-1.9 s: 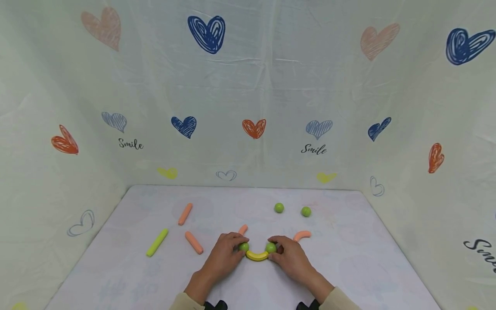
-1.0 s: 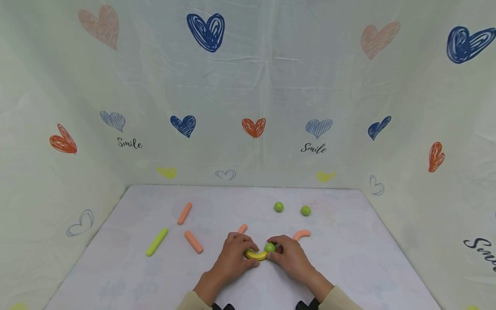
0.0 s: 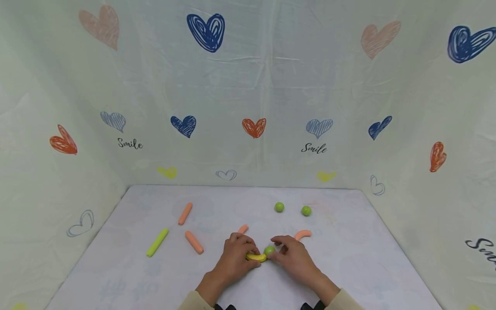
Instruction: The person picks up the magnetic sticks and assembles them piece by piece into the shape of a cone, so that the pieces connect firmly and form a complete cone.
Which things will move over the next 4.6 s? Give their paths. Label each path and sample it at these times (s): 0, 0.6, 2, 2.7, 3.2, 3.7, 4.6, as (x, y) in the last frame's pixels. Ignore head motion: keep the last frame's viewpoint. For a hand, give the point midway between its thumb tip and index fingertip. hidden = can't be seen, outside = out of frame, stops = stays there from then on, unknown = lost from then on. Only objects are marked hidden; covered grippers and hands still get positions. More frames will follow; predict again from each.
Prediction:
pink curved magnetic stick: (302, 233) (301, 234) (293, 241) (295, 238) (295, 237) (282, 239) (276, 240)
right hand: (269, 250) (301, 233) (289, 246) (291, 242) (290, 240) (276, 241) (276, 242)

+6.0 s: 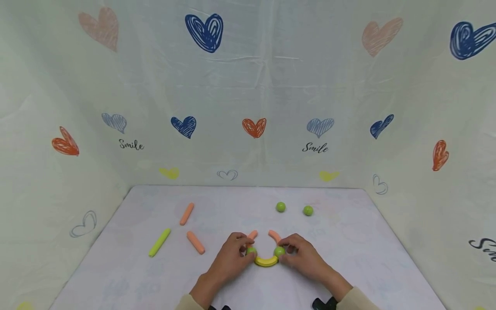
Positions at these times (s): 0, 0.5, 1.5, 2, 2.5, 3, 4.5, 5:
green magnetic ball: (281, 208) (281, 208) (281, 208) (281, 207) (281, 207) (276, 205) (265, 230) (264, 230)
left hand: (253, 252) (253, 236) (271, 207) (281, 206) (281, 209) (277, 207) (265, 232) (263, 234)

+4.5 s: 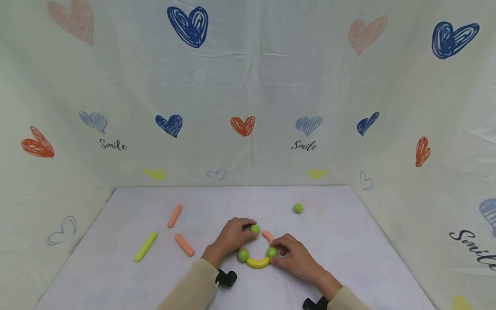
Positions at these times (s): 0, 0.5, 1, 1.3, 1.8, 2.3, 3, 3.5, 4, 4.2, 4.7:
green magnetic ball: (243, 255) (243, 255) (243, 255) (243, 255) (243, 255) (243, 255) (243, 255) (243, 255) (243, 255) (240, 259) (244, 266)
pink curved magnetic stick: (243, 238) (243, 238) (243, 238) (243, 238) (243, 238) (243, 238) (243, 238) (243, 238) (243, 238) (239, 242) (236, 251)
green magnetic ball: (255, 229) (254, 230) (253, 232) (252, 233) (252, 232) (253, 231) (252, 232) (252, 232) (252, 232) (250, 233) (244, 237)
left hand: (255, 232) (253, 234) (252, 236) (251, 236) (253, 235) (251, 234) (240, 242) (215, 241) (182, 242) stops

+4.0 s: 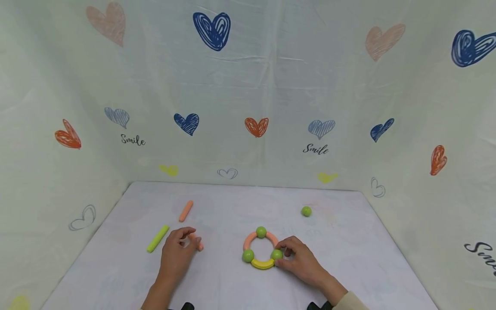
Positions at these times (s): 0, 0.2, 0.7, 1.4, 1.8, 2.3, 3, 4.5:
pink curved magnetic stick: (249, 239) (248, 241) (245, 248) stops
pink straight magnetic stick: (196, 242) (196, 242) (196, 242) (198, 233) (198, 237) (197, 237) (198, 230) (237, 219)
left hand: (193, 236) (192, 238) (192, 239) (190, 239) (192, 238) (192, 240) (192, 233) (235, 221)

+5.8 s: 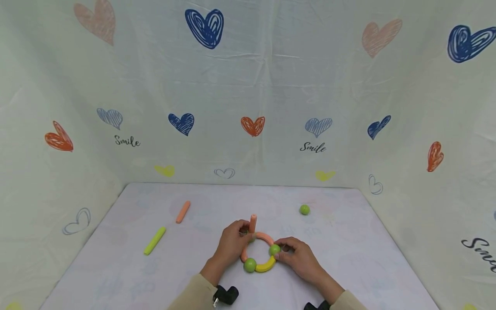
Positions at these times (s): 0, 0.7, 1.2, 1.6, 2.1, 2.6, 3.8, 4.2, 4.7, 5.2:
yellow curved magnetic stick: (266, 267) (260, 265) (258, 265) (251, 263) stops
green magnetic ball: (250, 265) (245, 260) (242, 257) (238, 251) stops
green magnetic ball: (274, 251) (273, 251) (271, 253) (266, 257) stops
pink curved magnetic stick: (244, 253) (243, 242) (242, 240) (243, 237) stops
lime straight magnetic stick: (155, 240) (155, 240) (155, 240) (155, 240) (155, 240) hidden (161, 239) (160, 240) (161, 234) (169, 230)
left hand: (252, 234) (243, 247) (241, 261) (236, 253) (228, 246) (174, 229) (154, 240) (154, 243) (156, 237) (163, 232)
right hand: (272, 253) (269, 254) (266, 254) (263, 261) stops

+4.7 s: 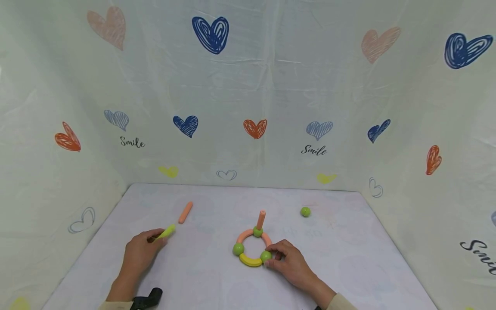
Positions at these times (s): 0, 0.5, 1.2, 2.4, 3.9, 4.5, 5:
yellow curved magnetic stick: (250, 262) (250, 262) (250, 262) (250, 262) (243, 257) (239, 250) (237, 246)
green magnetic ball: (238, 249) (238, 249) (238, 249) (238, 249) (239, 239) (242, 234) (246, 230)
green magnetic ball: (266, 257) (266, 257) (266, 256) (266, 256) (257, 261) (249, 260) (242, 256)
pink curved magnetic stick: (243, 235) (243, 235) (243, 235) (243, 235) (251, 231) (256, 231) (258, 232)
pink curved magnetic stick: (267, 239) (267, 239) (267, 239) (267, 239) (268, 250) (263, 256) (258, 258)
green magnetic ball: (257, 232) (257, 232) (257, 232) (257, 232) (264, 235) (266, 240) (266, 244)
pink straight magnetic stick: (261, 220) (261, 220) (261, 220) (261, 220) (268, 224) (271, 230) (270, 235)
lime straight magnetic stick: (164, 234) (172, 230) (191, 227) (239, 237) (239, 227) (243, 221) (247, 217)
left hand: (159, 237) (166, 232) (187, 229) (237, 241) (236, 241) (238, 233) (240, 228)
right hand: (262, 260) (262, 259) (263, 259) (263, 259) (271, 240) (264, 241) (262, 246)

